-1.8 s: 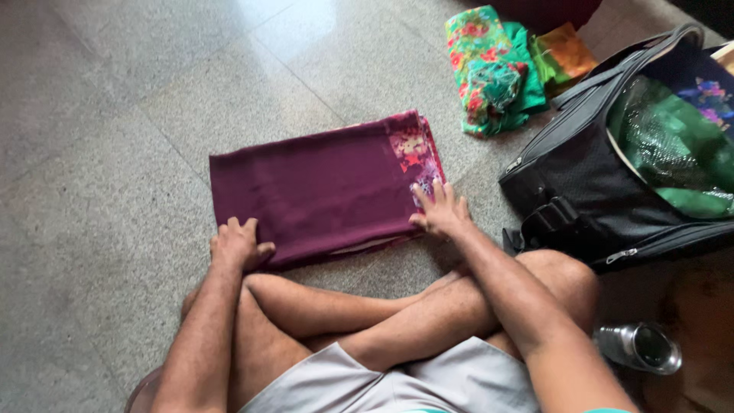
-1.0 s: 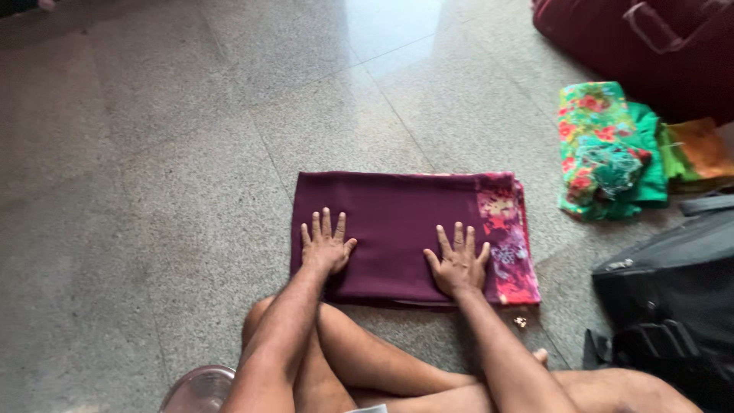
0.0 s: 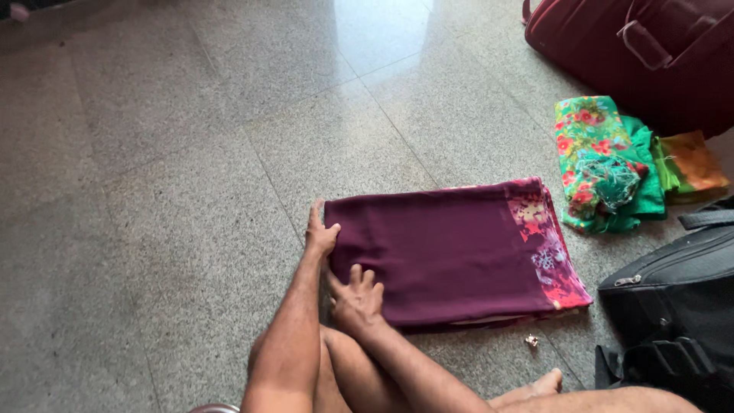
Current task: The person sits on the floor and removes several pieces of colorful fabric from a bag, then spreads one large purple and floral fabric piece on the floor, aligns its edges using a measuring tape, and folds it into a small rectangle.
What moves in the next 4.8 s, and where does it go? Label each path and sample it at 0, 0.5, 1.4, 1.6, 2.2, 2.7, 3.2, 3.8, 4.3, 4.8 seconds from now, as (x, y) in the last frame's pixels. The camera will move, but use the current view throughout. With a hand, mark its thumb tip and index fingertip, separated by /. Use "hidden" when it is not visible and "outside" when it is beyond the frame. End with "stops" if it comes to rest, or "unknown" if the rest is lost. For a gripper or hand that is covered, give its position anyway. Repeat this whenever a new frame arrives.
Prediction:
purple fabric with floral border: (450, 255) (455, 247) (583, 306) (619, 321) (562, 193) (506, 184) (456, 238) (448, 248) (447, 233) (447, 234)
left hand: (339, 225)/(324, 203) (330, 225)/(342, 212) (461, 226)/(457, 217) (526, 212)/(519, 194) outside (420, 223)/(428, 221) (392, 320)/(389, 322) (455, 301)/(453, 254) (451, 309)/(450, 253) (454, 295)/(445, 246)
right hand: (335, 303)/(330, 272) (370, 293)/(381, 270) outside/(732, 274) outside outside (614, 251)/(582, 244) (499, 351)/(491, 345) (487, 209)/(493, 208) (509, 162)/(514, 163) (466, 161)/(467, 156)

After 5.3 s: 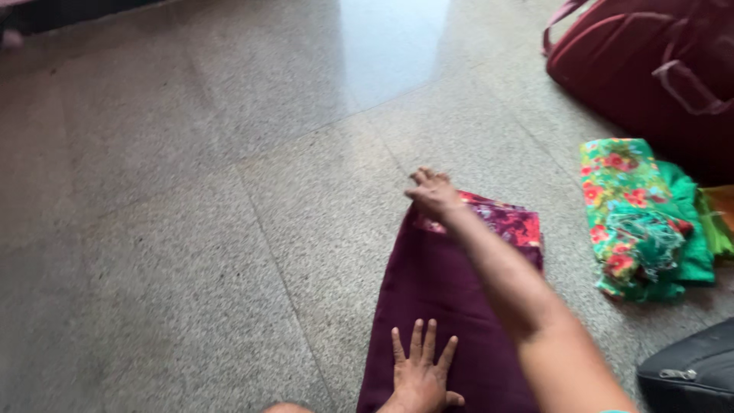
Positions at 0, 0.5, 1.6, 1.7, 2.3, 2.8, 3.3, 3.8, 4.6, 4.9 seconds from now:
purple fabric with floral border: (459, 307) (459, 308) (456, 313) (456, 313) (456, 313) (456, 313) (456, 313) (459, 313) (460, 317) (467, 321)
left hand: (465, 401)/(453, 334) (466, 401)/(456, 335) (464, 399)/(453, 335) (463, 398)/(452, 334) (463, 391)/(452, 330) (450, 356)/(435, 311) (447, 362)/(434, 314) outside/(385, 411) outside outside
right hand: (415, 200)/(408, 195) (423, 204)/(414, 200) (451, 274)/(453, 242) (480, 253)/(486, 224) (462, 277)/(470, 245) (489, 338)/(505, 303) (477, 381)/(496, 337) outside outside outside

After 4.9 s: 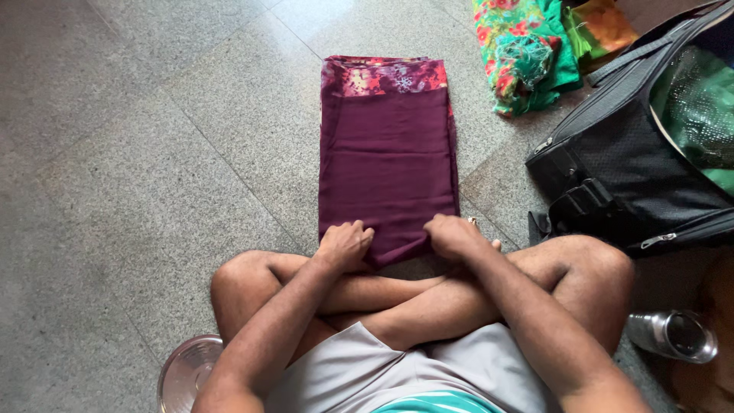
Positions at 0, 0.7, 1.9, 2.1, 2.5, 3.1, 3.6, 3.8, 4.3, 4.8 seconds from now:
purple fabric with floral border: (388, 161) (387, 158) (387, 165) (390, 182) (389, 190) (385, 172) stops
left hand: (370, 263)/(366, 237) (372, 245)/(369, 241) (318, 244)/(331, 237) (320, 246)/(330, 239) (328, 203)/(328, 195) (322, 147)/(323, 139) (326, 137)/(325, 117) (365, 170)/(360, 133) (361, 162)/(350, 134) (354, 148)/(337, 122)
right hand: (438, 235)/(430, 232) (435, 233)/(431, 234) (447, 247)/(446, 244) (450, 237)/(448, 243) (449, 203)/(447, 195) (444, 155)/(443, 146) (434, 126)/(433, 111) (407, 151)/(407, 124) (401, 158)/(409, 129) (407, 141)/(417, 115)

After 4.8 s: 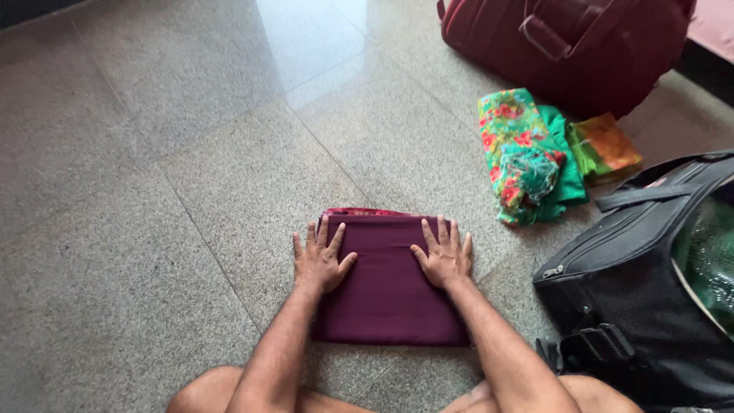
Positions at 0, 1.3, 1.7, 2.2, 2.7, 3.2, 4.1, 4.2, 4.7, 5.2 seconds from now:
purple fabric with floral border: (388, 279) (387, 284) (383, 333) (377, 328) (377, 329) (377, 329) (378, 321) (380, 295) (379, 290) (376, 303)
left hand: (356, 254)/(341, 223) (331, 334)/(328, 334) (303, 349)/(321, 336) (297, 313)/(307, 288) (362, 361)/(360, 313) (342, 319)/(342, 284) (331, 309)/(337, 287) (329, 288)/(332, 274) (325, 306)/(328, 297) (361, 349)/(358, 289)
right hand: (413, 248)/(425, 220) (435, 333)/(438, 326) (453, 350)/(443, 342) (446, 322)/(438, 315) (370, 347)/(367, 311) (388, 328)/(388, 290) (421, 317)/(408, 296) (427, 291)/(418, 281) (421, 321)/(408, 298) (396, 346)/(398, 292)

